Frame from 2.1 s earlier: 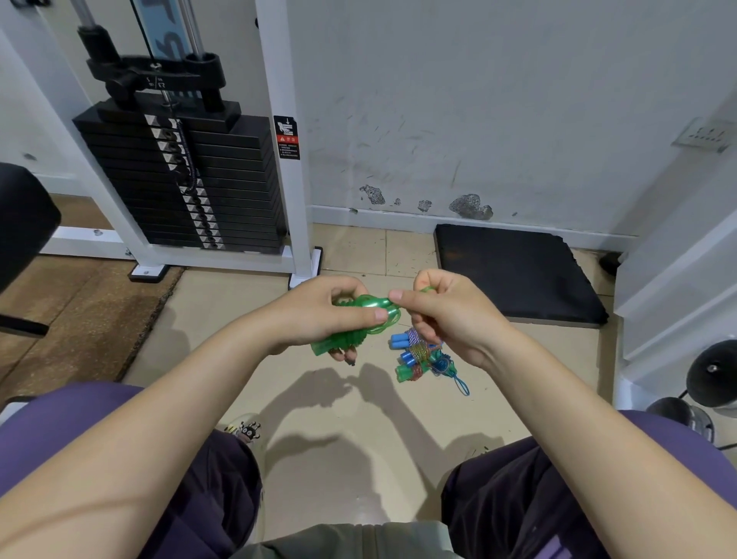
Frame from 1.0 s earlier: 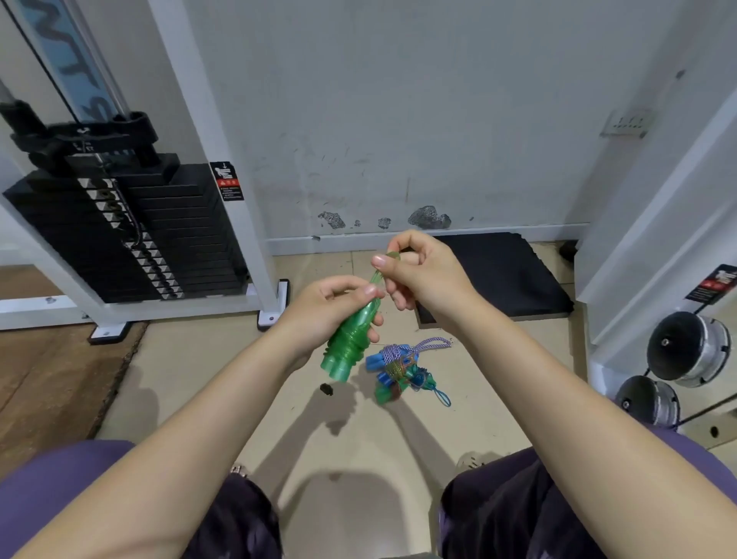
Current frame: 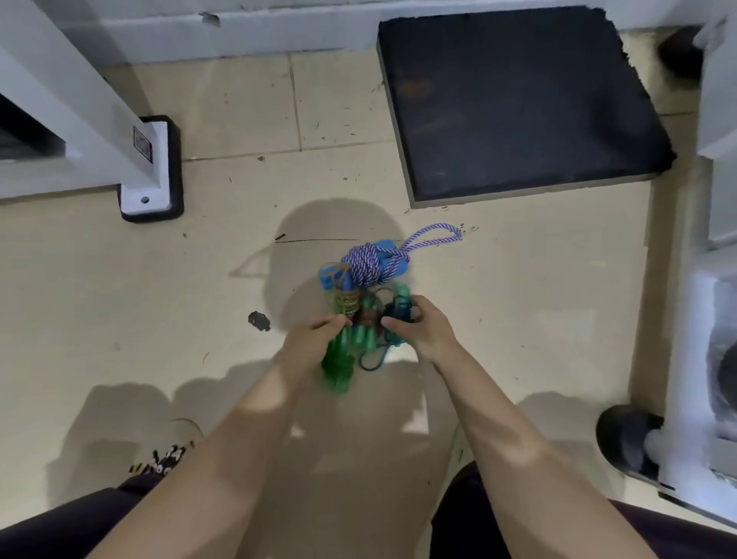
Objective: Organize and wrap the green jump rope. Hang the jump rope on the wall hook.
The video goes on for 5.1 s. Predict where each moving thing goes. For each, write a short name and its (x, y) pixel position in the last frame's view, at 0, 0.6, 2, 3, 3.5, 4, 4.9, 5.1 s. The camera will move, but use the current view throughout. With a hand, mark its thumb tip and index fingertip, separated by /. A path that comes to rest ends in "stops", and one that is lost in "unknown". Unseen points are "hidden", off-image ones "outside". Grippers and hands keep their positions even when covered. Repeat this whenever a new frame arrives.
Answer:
green jump rope: (339, 360) (347, 349) hidden outside hidden hidden hidden hidden
blue-cord jump rope with green handles: (398, 313) (402, 328) hidden outside hidden hidden hidden hidden
red-cord jump rope with green handles: (366, 319) (374, 330) hidden outside hidden hidden hidden hidden
right hand: (382, 320)/(399, 306) (383, 323)/(381, 328) unknown

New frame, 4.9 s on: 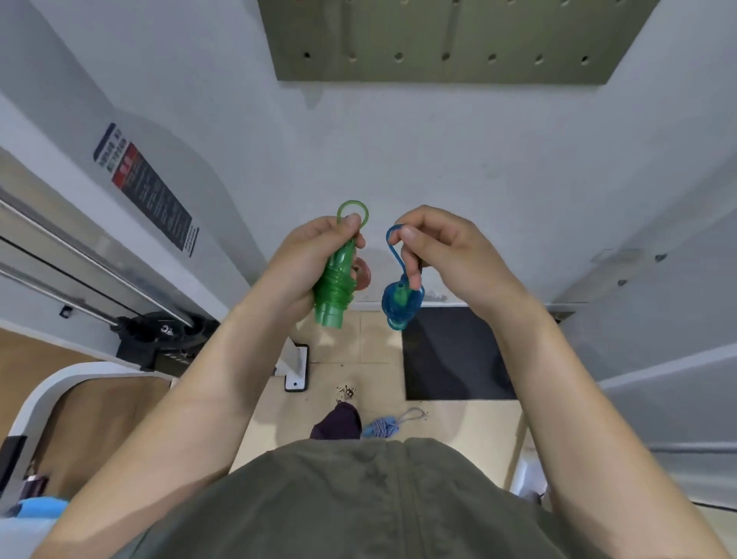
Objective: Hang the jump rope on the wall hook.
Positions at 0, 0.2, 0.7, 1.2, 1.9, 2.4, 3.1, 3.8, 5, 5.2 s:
green jump rope: (336, 282) (347, 237) (375, 104) (425, 40) (421, 29) (471, 50) (478, 25) outside stops
blue-cord jump rope with green handles: (402, 302) (400, 255) (418, 117) (462, 53) (456, 38) stops
red-cord jump rope with green handles: (360, 274) (366, 193) hidden hidden hidden outside outside outside outside outside
left hand: (358, 219)/(358, 241) (366, 167)/(376, 184) (406, 10)/(408, 36) outside outside outside outside outside outside outside
right hand: (406, 231)/(393, 243) (391, 171)/(378, 181) (433, 23)/(429, 20) outside outside outside outside outside outside outside

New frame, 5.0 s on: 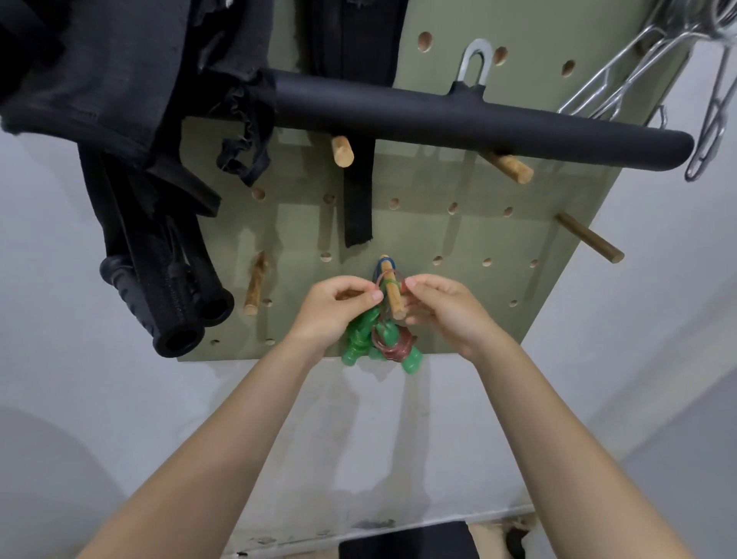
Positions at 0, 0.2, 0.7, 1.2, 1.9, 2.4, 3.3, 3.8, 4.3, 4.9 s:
red-cord jump rope with green handles: (395, 342) (389, 350) (423, 353) (430, 333) (407, 323) (410, 321) (406, 333) stops
left hand: (378, 295)/(378, 291) (383, 308)/(381, 294) (370, 320)/(381, 302) (384, 290)/(388, 297) (376, 270)/(370, 265) (376, 263)/(377, 263) (333, 509)/(334, 513) outside outside outside
right hand: (406, 282)/(397, 291) (394, 319)/(393, 306) (397, 335)/(408, 325) (408, 278)/(399, 303) (396, 273)/(396, 283) (399, 263)/(401, 266) (426, 537)/(413, 541) outside outside outside

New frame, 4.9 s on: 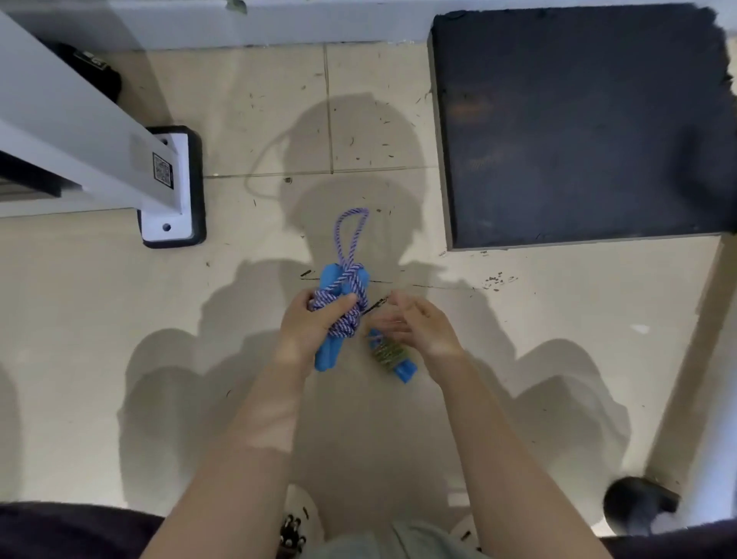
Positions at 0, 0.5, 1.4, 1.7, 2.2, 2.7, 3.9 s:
purple striped jump rope with blue handles: (340, 309) (361, 333) hidden hidden hidden hidden hidden
left hand: (359, 298)/(340, 299) (377, 317)/(367, 308) unknown
right hand: (390, 290)/(384, 307) (388, 338)/(389, 331) unknown

